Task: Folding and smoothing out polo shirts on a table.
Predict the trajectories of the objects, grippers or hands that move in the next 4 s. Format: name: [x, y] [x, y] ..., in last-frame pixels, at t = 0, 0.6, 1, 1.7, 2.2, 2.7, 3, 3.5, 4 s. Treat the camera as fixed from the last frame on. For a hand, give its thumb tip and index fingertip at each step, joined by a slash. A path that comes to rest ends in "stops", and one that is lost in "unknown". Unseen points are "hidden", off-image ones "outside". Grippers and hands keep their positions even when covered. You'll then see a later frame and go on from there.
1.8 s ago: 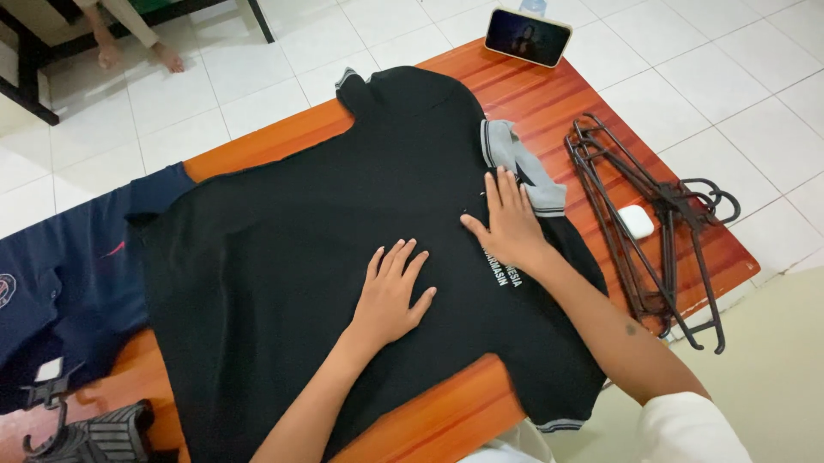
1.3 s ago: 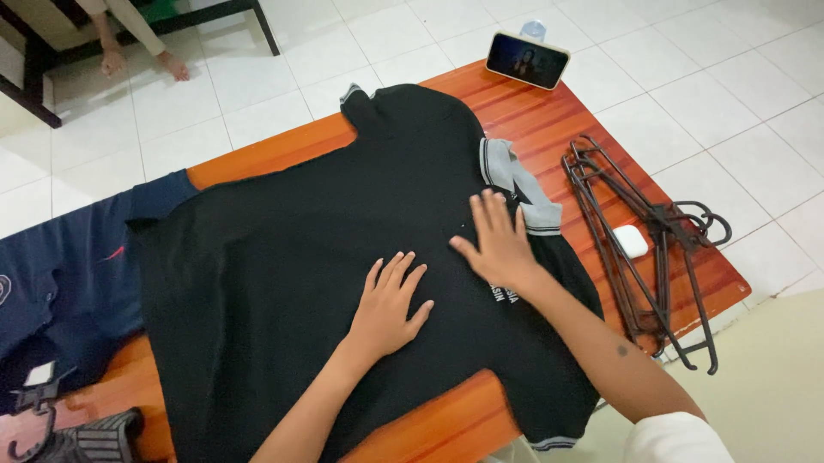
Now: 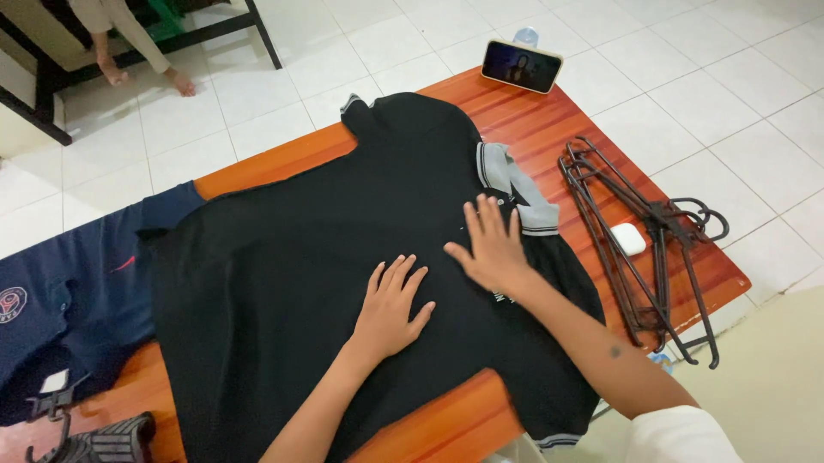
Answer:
black polo shirt with gray collar: [367, 266] [367, 266] [367, 266] [367, 266] [367, 266] [367, 266] [367, 266] [365, 279] [357, 285]
left hand: [430, 306]/[422, 269] [432, 306]/[423, 269] [431, 306]/[423, 269] [430, 305]/[421, 268] [424, 312]/[411, 269] [309, 327]/[277, 299] [298, 333]/[252, 310] [218, 344]/[194, 362] [175, 351]/[162, 357]
right hand: [447, 247]/[469, 203] [446, 252]/[469, 207] [456, 240]/[480, 198] [449, 244]/[474, 199] [438, 261]/[452, 214] [410, 279]/[402, 235] [396, 303]/[385, 265] [401, 300]/[389, 264] [405, 301]/[392, 266]

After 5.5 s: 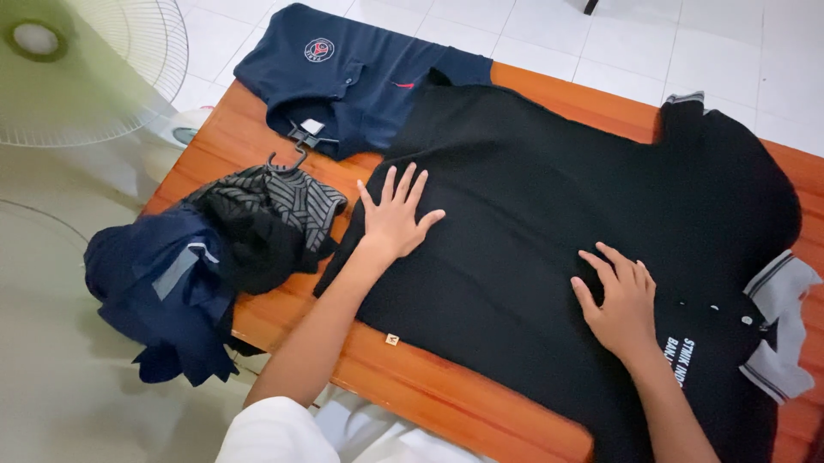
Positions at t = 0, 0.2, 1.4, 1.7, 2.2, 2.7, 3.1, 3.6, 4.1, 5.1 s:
left hand: [447, 216]/[427, 173] [479, 247]/[461, 196] [505, 288]/[517, 260] [504, 285]/[515, 269] [508, 289]/[519, 262] [525, 359]/[549, 319] [508, 300]/[514, 249] [509, 303]/[505, 245] [526, 357]/[547, 309] [502, 288]/[506, 241]
right hand: [577, 283]/[586, 254] [578, 283]/[587, 253] [577, 287]/[579, 271] [579, 292]/[580, 275] [579, 288]/[581, 273] [576, 288]/[578, 271] [576, 289]/[577, 272] [577, 291]/[576, 274] [589, 290]/[627, 262] [571, 294]/[596, 255]

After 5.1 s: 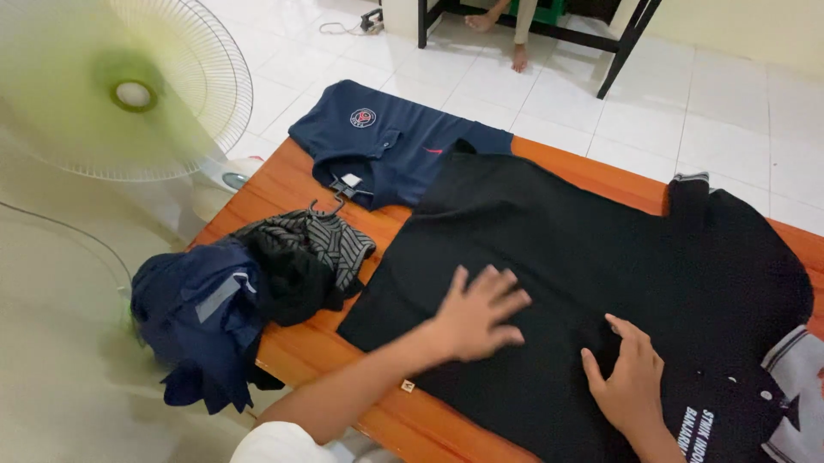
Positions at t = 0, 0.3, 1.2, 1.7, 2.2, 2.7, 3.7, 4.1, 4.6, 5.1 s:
left hand: [517, 341]/[522, 296] [493, 290]/[481, 242] [489, 283]/[470, 235] [526, 366]/[541, 320] [536, 396]/[538, 330] [488, 281]/[476, 237] [512, 332]/[505, 278] [534, 393]/[550, 343] [533, 386]/[537, 328] [499, 299]/[496, 258]
right hand: [585, 354]/[611, 317] [587, 353]/[618, 313] [584, 354]/[595, 325] [585, 354]/[593, 329] stops

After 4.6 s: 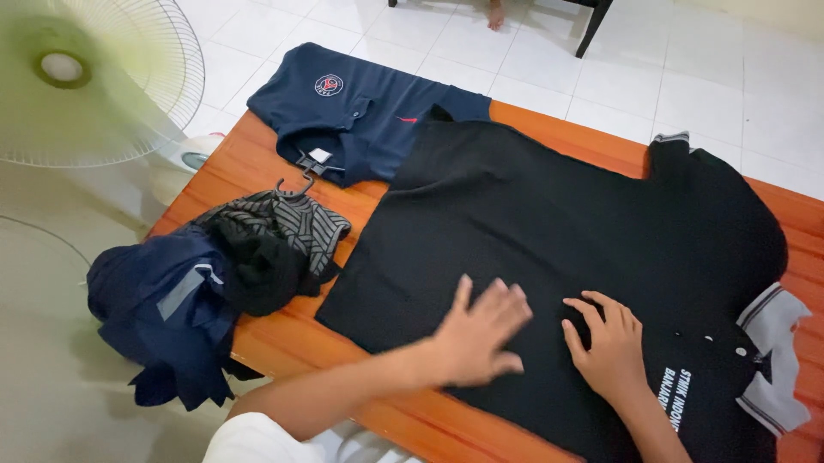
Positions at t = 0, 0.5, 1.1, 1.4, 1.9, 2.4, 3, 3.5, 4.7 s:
left hand: [516, 359]/[517, 301] [478, 275]/[474, 233] [527, 397]/[546, 348] [479, 274]/[478, 231] [485, 282]/[489, 246] [485, 284]/[491, 246] [484, 283]/[491, 247] [483, 284]/[488, 250] [508, 318]/[507, 292]
right hand: [566, 328]/[571, 303] [569, 326]/[572, 302] [569, 328]/[573, 302] [570, 327]/[575, 301] [558, 328]/[593, 289] [562, 329]/[574, 292] [561, 328]/[574, 289] [560, 329]/[588, 293] [543, 340]/[554, 315]

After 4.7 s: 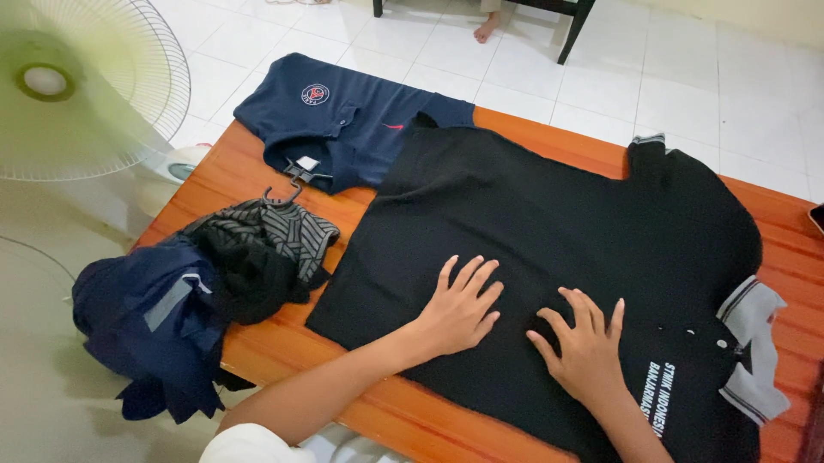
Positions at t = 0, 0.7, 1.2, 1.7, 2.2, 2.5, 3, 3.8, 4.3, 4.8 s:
left hand: [496, 318]/[495, 292] [498, 321]/[506, 269] [489, 314]/[486, 288] [507, 351]/[513, 299] [475, 286]/[456, 238] [513, 374]/[519, 316] [463, 270]/[448, 224] [473, 289]/[472, 246] [508, 355]/[508, 296] [481, 296]/[480, 252]
right hand: [532, 339]/[542, 313] [521, 356]/[547, 300] [521, 345]/[538, 314] [538, 337]/[543, 315] [538, 337]/[543, 315] [541, 335]/[543, 313] stops

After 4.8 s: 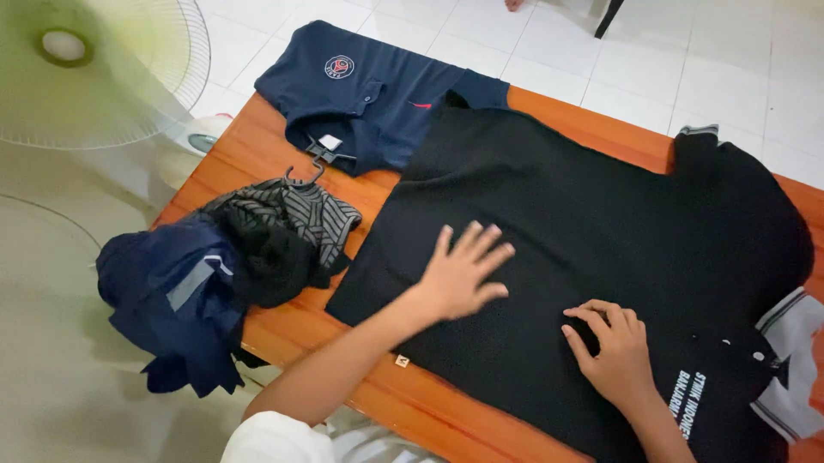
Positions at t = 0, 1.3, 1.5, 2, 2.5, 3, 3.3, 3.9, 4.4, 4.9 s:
left hand: [503, 291]/[506, 245] [529, 356]/[536, 296] [539, 402]/[561, 349] [491, 270]/[475, 217] [525, 344]/[538, 295] [522, 337]/[522, 277] [528, 370]/[550, 329] [530, 361]/[535, 297] [495, 276]/[482, 222] [534, 380]/[550, 316]

